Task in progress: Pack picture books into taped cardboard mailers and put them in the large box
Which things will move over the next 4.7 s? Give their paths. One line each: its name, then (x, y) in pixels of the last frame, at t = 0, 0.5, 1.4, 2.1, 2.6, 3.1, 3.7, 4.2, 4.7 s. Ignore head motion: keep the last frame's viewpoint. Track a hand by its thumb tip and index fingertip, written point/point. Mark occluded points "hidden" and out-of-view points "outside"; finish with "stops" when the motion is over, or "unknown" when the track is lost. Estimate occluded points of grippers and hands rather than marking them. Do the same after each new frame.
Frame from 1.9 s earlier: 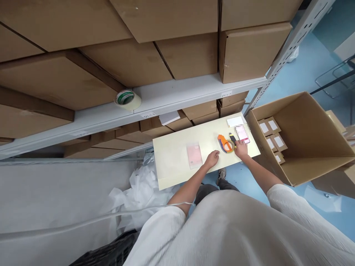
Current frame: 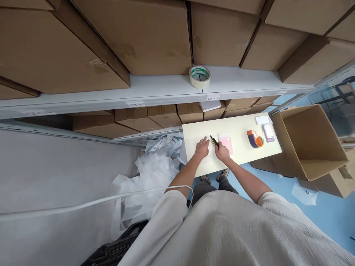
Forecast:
black and yellow utility knife: (215, 143) (214, 145) (216, 156) (217, 164) (219, 171) (223, 166) (237, 143) (270, 92) (259, 81)
left hand: (208, 149)/(210, 141) (207, 150)/(210, 141) (206, 150)/(209, 146) (208, 160)/(210, 154) (207, 165)/(210, 156) (204, 164)/(208, 155) (204, 159)/(206, 159) (205, 157)/(206, 156) (208, 156)/(207, 155)
right hand: (216, 146)/(217, 145) (214, 149)/(216, 148) (216, 161)/(218, 160) (218, 169)/(219, 167) (220, 176)/(221, 174) (225, 170)/(226, 169) (238, 146)/(235, 147) (272, 100)/(270, 91) (265, 86)/(261, 80)

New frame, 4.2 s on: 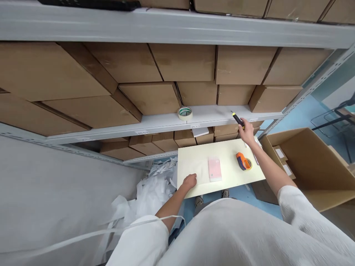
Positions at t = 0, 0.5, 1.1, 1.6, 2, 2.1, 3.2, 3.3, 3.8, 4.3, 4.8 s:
black and yellow utility knife: (238, 120) (233, 112) (237, 112) stops
translucent wrapping sheet: (195, 171) (194, 173) (195, 173) (203, 171) (205, 171) (205, 171) (204, 173) (204, 172) (201, 173) (198, 172) (197, 174)
left hand: (194, 179)/(196, 179) (197, 178)/(197, 177) (196, 178)/(197, 178) (195, 167)/(199, 161) (198, 163)/(199, 159) (197, 162)/(200, 162) (197, 172)/(196, 163) (197, 173)/(195, 164) (194, 174)/(190, 166) (191, 174)/(187, 167) (192, 181)/(192, 178)
right hand: (240, 125)/(240, 119) (238, 115)/(236, 111) (219, 153)/(215, 151) (207, 164)/(203, 160) (206, 162)/(203, 158) (205, 161)/(203, 160) (204, 171)/(203, 163) stops

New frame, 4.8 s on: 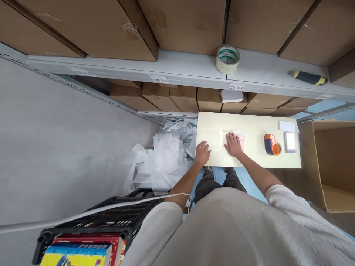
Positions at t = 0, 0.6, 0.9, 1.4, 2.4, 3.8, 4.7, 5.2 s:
small pink picture book: (239, 142) (239, 142) (239, 142) (239, 142) (239, 142) (223, 141) (206, 125) (205, 127)
translucent wrapping sheet: (211, 142) (193, 148) (178, 157) (178, 155) (234, 141) (223, 143) (207, 127) (205, 129)
left hand: (210, 151)/(210, 147) (184, 151)/(187, 149) (158, 161)/(162, 158) (162, 161)/(161, 155) (230, 146)/(233, 142) (218, 145)/(216, 139) (204, 141)/(206, 133) (204, 141)/(207, 134)
right hand: (225, 145)/(226, 135) (204, 149)/(200, 141) (191, 152)/(187, 146) (189, 150)/(185, 145) (242, 147)/(241, 142) (229, 145)/(228, 143) (212, 128)/(211, 126) (218, 131)/(217, 129)

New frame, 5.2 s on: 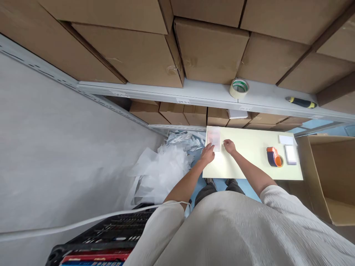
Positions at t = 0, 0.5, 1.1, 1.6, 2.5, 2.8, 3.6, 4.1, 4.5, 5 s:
left hand: (212, 153)/(215, 146) (227, 158)/(230, 151) (242, 181)/(242, 171) (219, 230)/(213, 217) outside outside unknown
right hand: (225, 144)/(223, 142) (243, 157)/(241, 154) (255, 171)/(251, 169) (222, 209)/(217, 208) outside outside outside outside outside (225, 204)/(219, 196)

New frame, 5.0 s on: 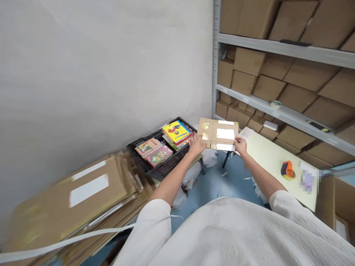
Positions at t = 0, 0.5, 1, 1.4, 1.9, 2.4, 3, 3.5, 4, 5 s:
cardboard mailer with white labels: (218, 134) (259, 141) (264, 140) (261, 141) (261, 141) (260, 144) (264, 142) (271, 129) stops
left hand: (206, 144)/(203, 135) (241, 146)/(241, 141) (247, 143)/(248, 140) (245, 143)/(246, 142) (247, 140)/(248, 138) unknown
right hand: (236, 142)/(235, 139) (268, 156)/(268, 154) (270, 159)/(271, 158) (268, 160)/(268, 159) (269, 155)/(270, 154) (272, 155)/(273, 155) (277, 154)/(279, 153) (282, 144)/(282, 143) (280, 143)/(279, 145) (280, 139)/(282, 139)

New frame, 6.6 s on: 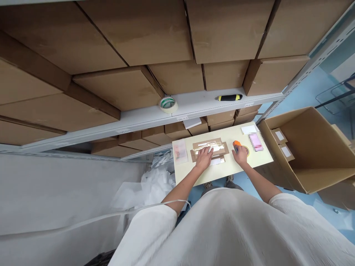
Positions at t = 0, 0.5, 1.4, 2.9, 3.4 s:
orange and blue tape dispenser: (239, 149) (240, 149) (210, 143) (212, 144) (214, 143)
left hand: (211, 155)/(213, 149) (211, 155)/(214, 149) (198, 150)/(201, 147) (205, 143)/(202, 140) (206, 142)/(202, 139)
right hand: (233, 150)/(234, 147) (238, 154)/(238, 153) (219, 139)/(217, 138) (220, 140)/(218, 140) (220, 143)/(221, 142)

